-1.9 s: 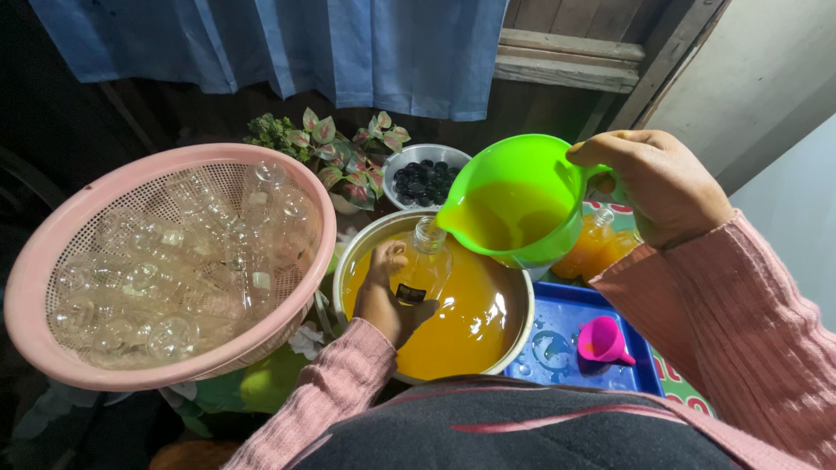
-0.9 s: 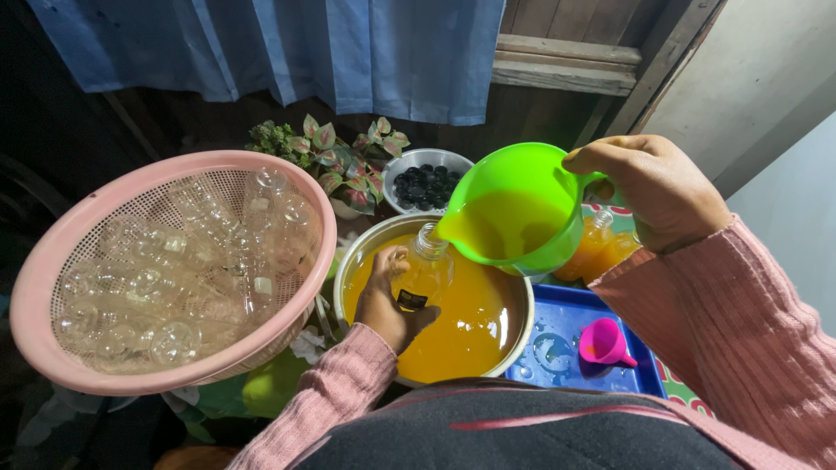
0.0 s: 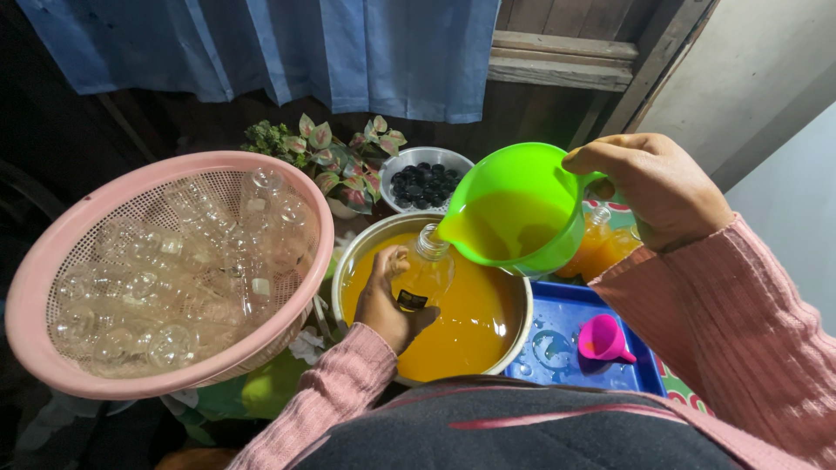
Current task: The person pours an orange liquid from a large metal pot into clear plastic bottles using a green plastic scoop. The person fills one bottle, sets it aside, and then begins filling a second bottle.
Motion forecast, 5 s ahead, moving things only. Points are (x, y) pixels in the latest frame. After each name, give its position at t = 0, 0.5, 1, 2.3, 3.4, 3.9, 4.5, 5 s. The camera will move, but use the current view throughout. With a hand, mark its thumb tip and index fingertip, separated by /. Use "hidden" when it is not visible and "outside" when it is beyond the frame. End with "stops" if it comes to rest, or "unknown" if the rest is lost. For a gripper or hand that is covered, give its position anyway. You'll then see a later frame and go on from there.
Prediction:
green plastic measuring jug: (517, 209) (531, 208) (633, 228) (739, 236) (716, 228) stops
clear plastic bottle with black label: (422, 277) (432, 268) (501, 264) (592, 288) (578, 284) stops
left hand: (439, 313)/(406, 250) (448, 301)/(421, 241) (517, 304)/(494, 237) (610, 329)/(576, 262) (596, 325)/(566, 259) stops
right hand: (578, 156)/(564, 162) (602, 156)/(591, 167) (732, 186)/(720, 193) outside/(808, 202) (809, 183)/(777, 193) stops

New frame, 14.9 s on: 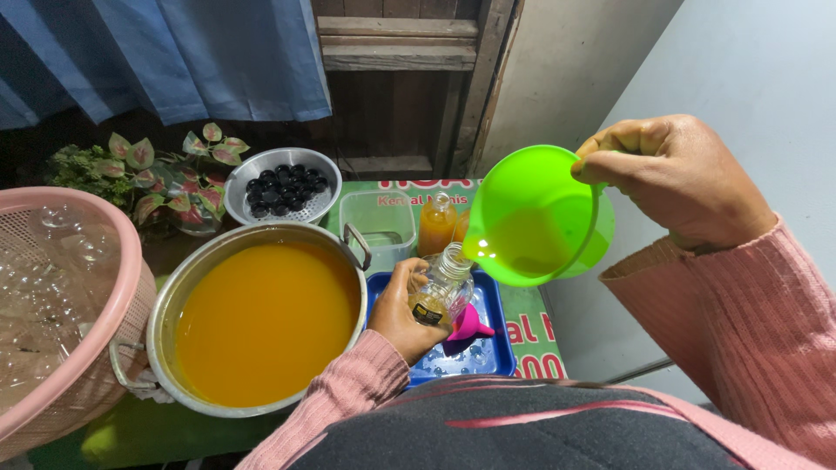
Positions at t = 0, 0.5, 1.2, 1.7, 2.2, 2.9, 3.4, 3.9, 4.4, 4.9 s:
right hand: (585, 160)/(578, 165) (584, 163)/(576, 165) (582, 164)/(579, 162) (588, 175)/(571, 175) (609, 169)/(594, 184) (610, 171)/(590, 177) (605, 173)/(588, 171) stops

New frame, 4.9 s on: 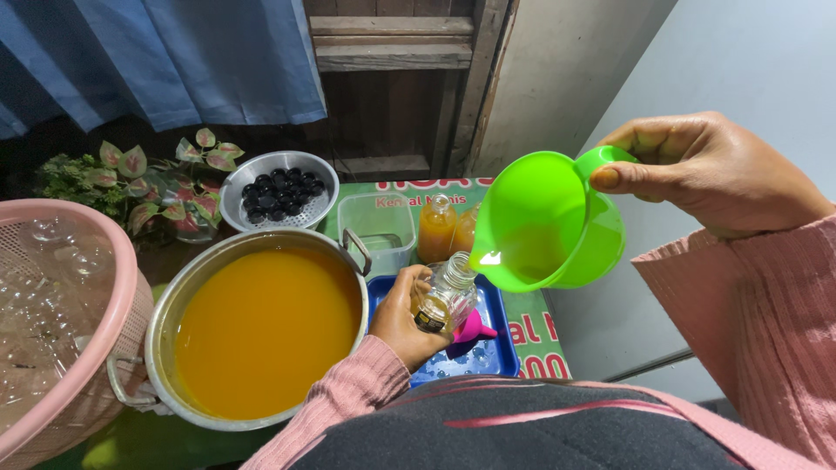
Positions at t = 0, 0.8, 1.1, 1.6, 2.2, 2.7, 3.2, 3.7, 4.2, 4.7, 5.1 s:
green plastic measuring jug: (549, 221) (550, 225) (552, 225) (551, 227) (553, 228) (550, 232) (549, 235) (545, 239) (535, 245) (525, 177) (445, 200)
clear plastic bottle with black label: (444, 299) (446, 300) (446, 301) (446, 301) (449, 304) (450, 306) (451, 308) (453, 309) (452, 312) (407, 300) (317, 298)
left hand: (457, 336)/(430, 272) (456, 341)/(430, 276) (456, 342)/(430, 275) (455, 340)/(430, 276) (453, 343)/(433, 277) (455, 346)/(435, 279) (458, 350)/(439, 283) (456, 354)/(440, 288) (453, 357)/(438, 289) (421, 328)/(394, 272) (348, 320)/(297, 273)
right hand: (605, 176)/(588, 173) (606, 178)/(586, 175) (604, 177)/(585, 174) (601, 178)/(583, 173) (594, 182)/(576, 174) (581, 190)/(572, 177) (568, 194)/(566, 179) (563, 205)/(557, 184) (546, 226)/(544, 187) (615, 126)/(605, 139) (514, 184)/(514, 192)

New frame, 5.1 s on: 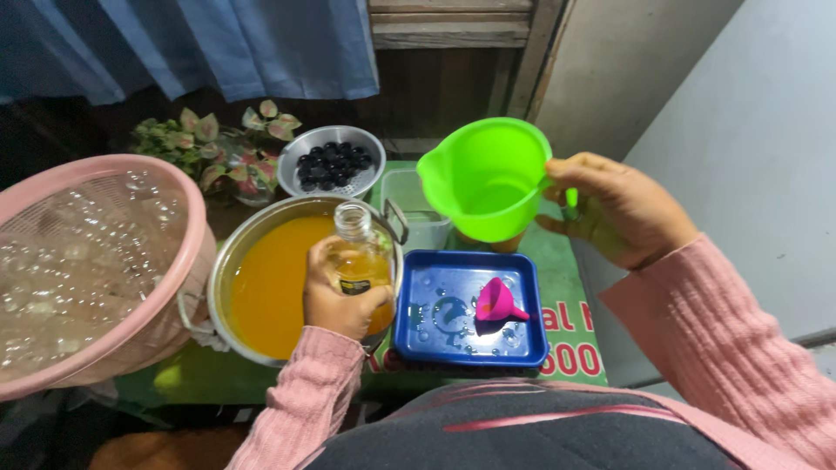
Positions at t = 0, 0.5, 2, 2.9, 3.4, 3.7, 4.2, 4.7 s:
green plastic measuring jug: (487, 178) (381, 240) (361, 260) (556, 189) (593, 184) (584, 179) (571, 177) (570, 189)
clear plastic bottle with black label: (359, 264) (262, 273) (244, 264) (423, 254) (456, 253) (460, 250) (454, 250) (456, 256)
left hand: (387, 287)/(344, 240) (296, 291)/(250, 256) (268, 287)/(231, 244) (442, 288)/(414, 229) (476, 283)/(444, 225) (482, 287)/(450, 226) (473, 286)/(442, 224) (474, 290)/(443, 228)
right hand: (558, 164)/(557, 173) (418, 239)/(422, 239) (405, 248)/(405, 247) (664, 156)/(634, 168) (707, 146)/(679, 163) (698, 139)/(671, 155) (674, 138)/(652, 154) (662, 152)/(644, 168)

